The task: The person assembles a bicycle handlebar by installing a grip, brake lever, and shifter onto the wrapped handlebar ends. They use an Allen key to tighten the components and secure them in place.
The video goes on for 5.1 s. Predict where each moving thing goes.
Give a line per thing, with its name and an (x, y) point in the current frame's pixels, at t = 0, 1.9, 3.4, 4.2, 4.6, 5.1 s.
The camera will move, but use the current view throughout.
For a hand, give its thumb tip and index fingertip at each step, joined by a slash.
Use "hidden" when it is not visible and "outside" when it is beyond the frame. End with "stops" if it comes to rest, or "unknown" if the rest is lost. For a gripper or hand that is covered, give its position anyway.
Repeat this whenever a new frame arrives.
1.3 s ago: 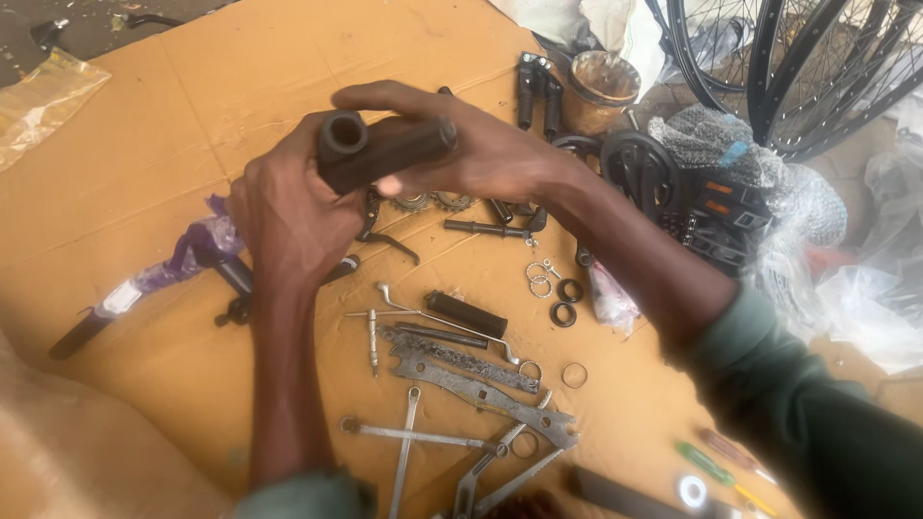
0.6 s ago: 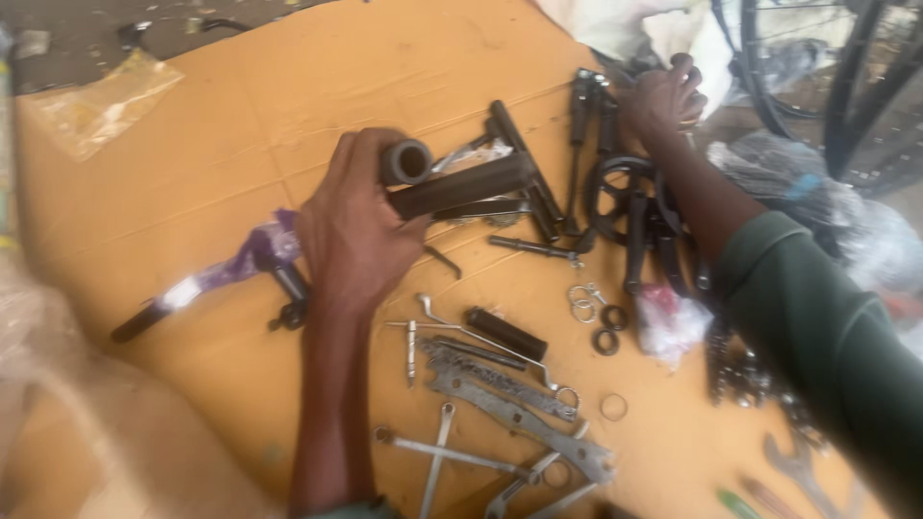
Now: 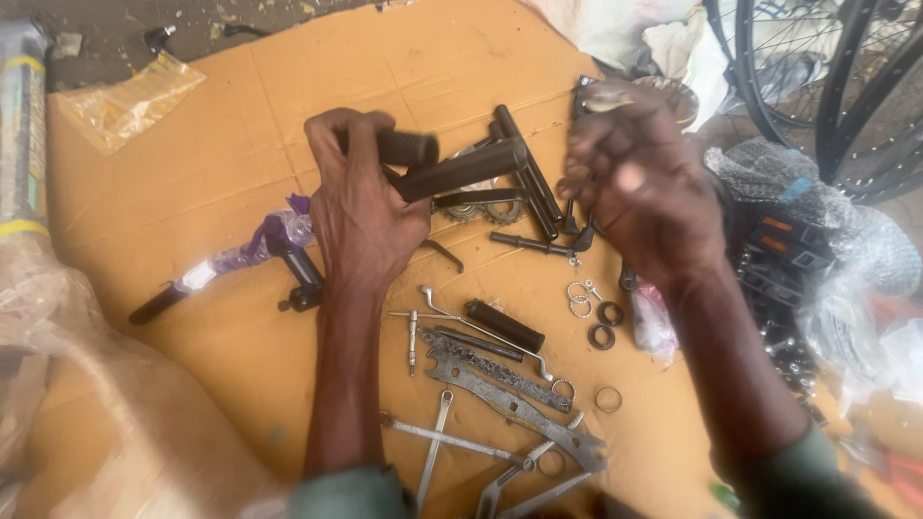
black rubber grip: (405, 148) (383, 87) (391, 131) (592, 89) (595, 159) (629, 143)
left hand: (417, 193)/(381, 123) (392, 130)/(376, 96) (399, 141)/(377, 96) (451, 181)/(411, 162) (410, 181)/(397, 140) (416, 191)/(405, 147)
right hand: (614, 173)/(605, 107) outside (457, 237)/(410, 165) (599, 42)/outside (581, 181)/(635, 43) (577, 152)/(534, 52)

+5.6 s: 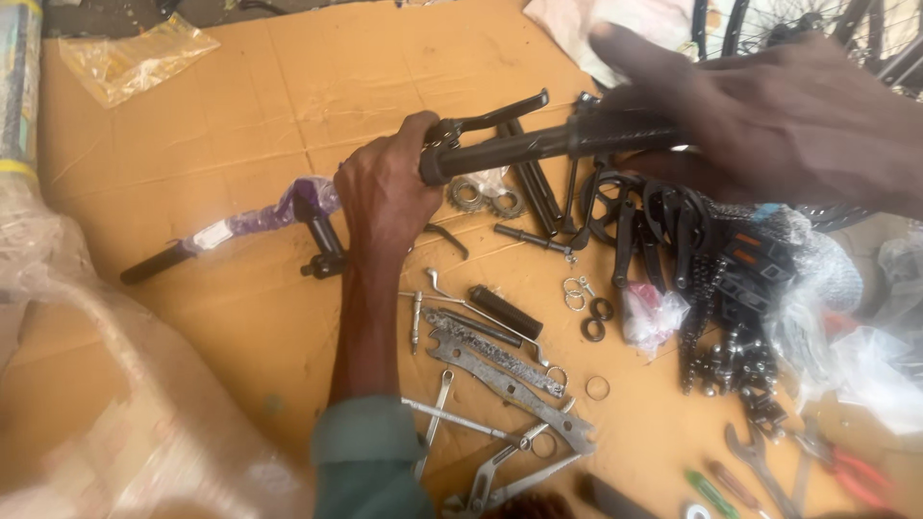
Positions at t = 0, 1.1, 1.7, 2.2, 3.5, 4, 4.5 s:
handlebar with purple wrapping: (316, 198) (325, 201) (320, 199) (315, 192) (307, 189) (306, 189) (299, 187)
black rubber grip: (635, 130) (594, 145) (567, 141) (560, 119) (508, 106) (517, 113) (506, 99)
left hand: (436, 162)/(425, 126) (457, 159)/(432, 120) (445, 150)/(422, 104) (420, 155)/(406, 102) (394, 113)/(381, 87) (392, 127)/(376, 106) (404, 126)/(382, 90)
right hand: (636, 183)/(596, 42) (565, 158)/(557, 91) (518, 153)/(512, 59) outside outside outside (608, 100)/(657, 57)

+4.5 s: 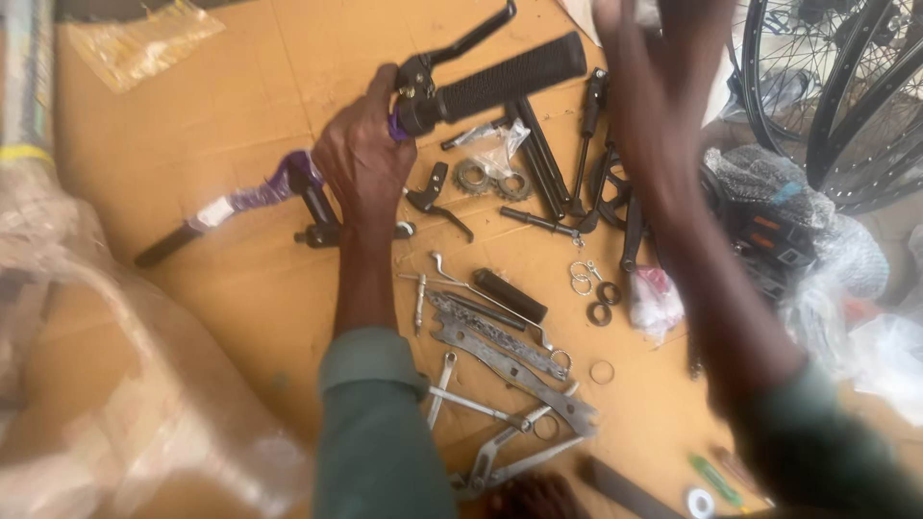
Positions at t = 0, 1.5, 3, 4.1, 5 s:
handlebar with purple wrapping: (304, 170) (304, 170) (303, 165) (380, 150) (336, 182)
black rubber grip: (512, 78) (500, 77) (473, 68) hidden (192, 151)
large flat steel spanner: (516, 373) hidden (555, 61) (466, 352) (518, 362)
left hand: (409, 108)/(384, 70) (400, 116)/(382, 88) (405, 122)/(379, 83) (371, 59)/(348, 40) (308, 120)/(319, 158)
right hand: (616, 78)/(669, 31) (779, 70)/(818, 49) (563, 172)/(596, 116) (497, 349)/(535, 239) (475, 191)/(504, 81)

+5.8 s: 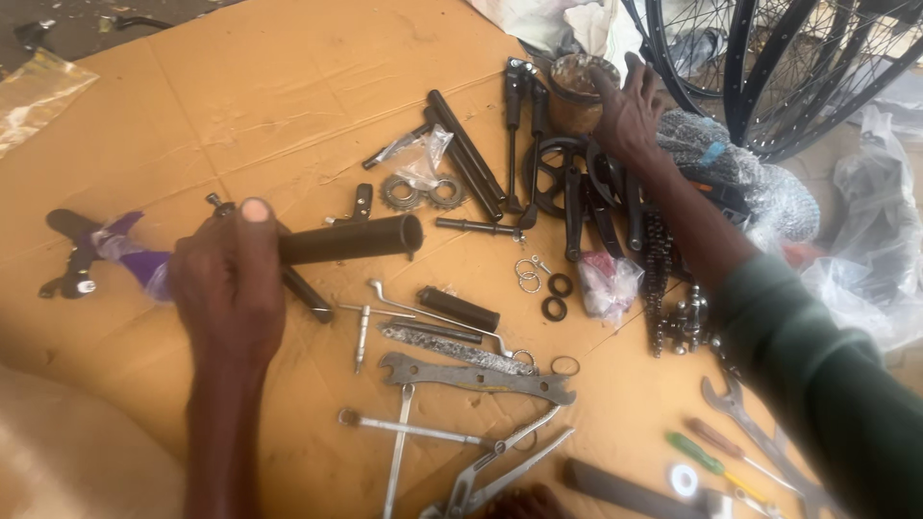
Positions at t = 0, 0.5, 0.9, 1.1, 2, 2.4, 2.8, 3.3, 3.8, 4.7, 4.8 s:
handlebar with purple wrapping: (195, 264) (189, 261) (199, 261) (199, 262) (211, 265) (218, 266) (219, 260) (212, 264) (206, 264) (240, 225) (240, 223)
black rubber grip: (69, 225) (76, 220) (63, 228) (63, 227) (46, 240) (57, 235) (62, 232) (58, 232) (59, 231) stops
black rubber grip: (459, 308) (459, 308) (459, 308) (459, 308) (394, 163) (424, 196) (372, 203) (365, 208) (384, 205) (375, 146) (386, 137)
left hand: (253, 205)/(278, 246) (257, 193)/(280, 239) (284, 189)/(282, 235) (341, 230)/(296, 239) (412, 251)/(380, 174) (401, 265)/(387, 206) (385, 247)/(387, 191) (377, 237)/(402, 194) (373, 247)/(379, 221) (374, 181)/(372, 163) (377, 179)/(374, 165)
right hand: (614, 113)/(584, 73) (613, 113)/(591, 89) (467, 215)/(461, 180) (406, 238)/(406, 216) (411, 214)/(451, 99) (418, 237)/(457, 140) (452, 265)/(447, 186) (440, 298)/(405, 231) (450, 253)/(421, 224) (509, 168)/(395, 144) (529, 183)/(414, 159)

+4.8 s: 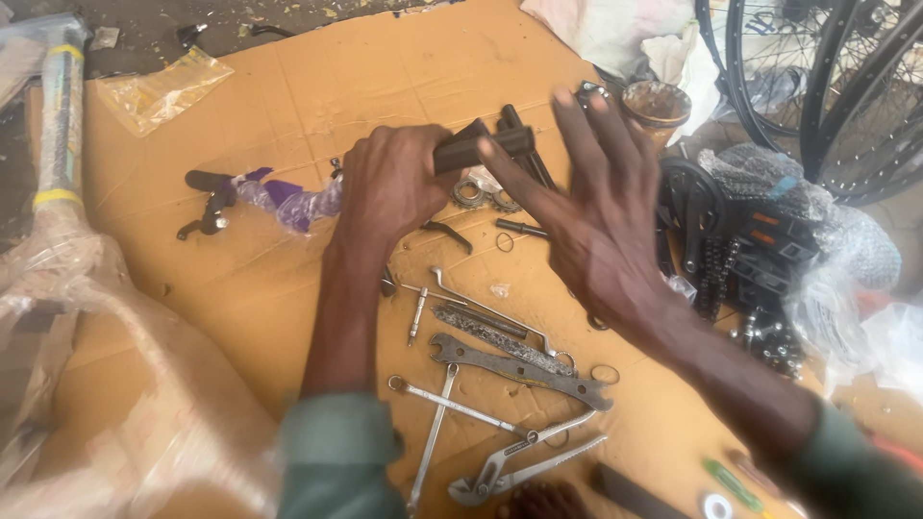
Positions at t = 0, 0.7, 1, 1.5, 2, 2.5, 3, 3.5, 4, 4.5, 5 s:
handlebar with purple wrapping: (332, 198) (329, 200) (326, 204) (329, 198) (334, 197) (334, 196) (326, 206) (319, 211) stops
black rubber grip: (467, 134) (462, 133) (457, 136) (460, 133) (461, 133) (460, 131) (458, 140) (484, 140) (563, 237) (534, 244) (534, 244)
black brake lever: (447, 232) (447, 232) (447, 232) (447, 232) (447, 232) (447, 232) (447, 232) (447, 232) (447, 232) (427, 218) (564, 158)
left hand: (451, 173)/(449, 161) (450, 172)/(442, 161) (448, 173)/(439, 159) (451, 173)/(444, 157) (456, 172)/(442, 161) (459, 172)/(447, 154) (452, 178)/(442, 158) (450, 194)/(407, 112) (413, 183)/(397, 183) (422, 176)/(399, 193) (417, 172)/(397, 190)
right hand: (590, 188)/(490, 154) (560, 214)/(561, 151) (463, 285)/(485, 174) (484, 268)/(542, 146) (574, 164)/(553, 147) (579, 168)/(564, 123) (579, 218)/(517, 178) (481, 181)/(483, 126) (546, 269)/(544, 224) (430, 209)/(416, 188) (582, 131)/(573, 91)

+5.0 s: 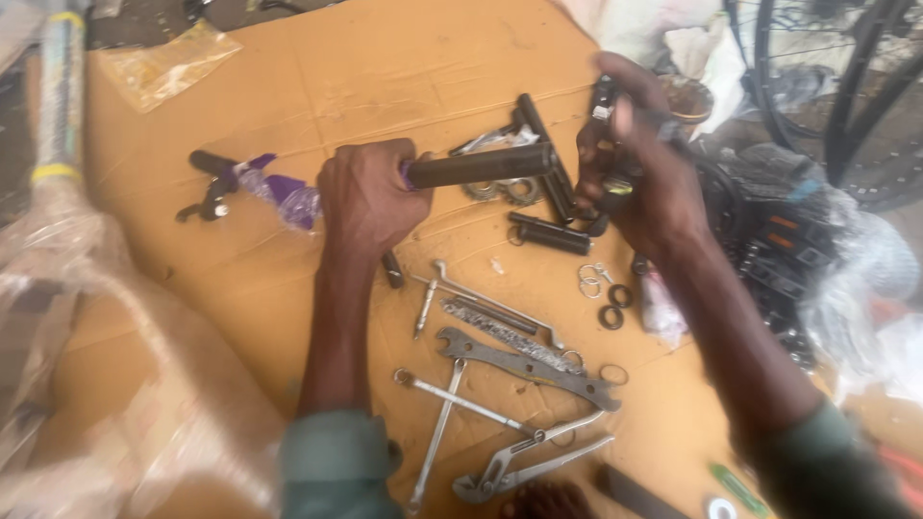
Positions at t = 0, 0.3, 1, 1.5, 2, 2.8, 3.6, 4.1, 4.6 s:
handlebar with purple wrapping: (322, 198) (323, 197) (324, 202) (328, 195) (348, 193) (339, 198) (340, 194) (334, 201) (326, 191)
black rubber grip: (554, 236) (554, 236) (554, 236) (554, 236) (543, 244) (639, 162) (620, 147) (544, 164) (571, 131)
black brake lever: (620, 156) (579, 117) (482, 107) (499, 211) (514, 216) (468, 213) (446, 203) (419, 199) (464, 201)
left hand: (431, 160)/(409, 179) (430, 159)/(410, 176) (424, 183)/(423, 180) (431, 172)/(416, 150) (520, 202)/(502, 151) (471, 202)/(456, 198) (422, 118)/(420, 195) (426, 128)/(426, 181) (474, 210)/(438, 165)
right hand: (609, 124)/(600, 82) (585, 31)/(523, 64) (443, 45)/(427, 112) (502, 284)/(478, 237) (543, 260)/(545, 231) (619, 190)/(606, 138) (616, 183)/(586, 137) (511, 175)/(521, 175) (599, 294)/(580, 279)

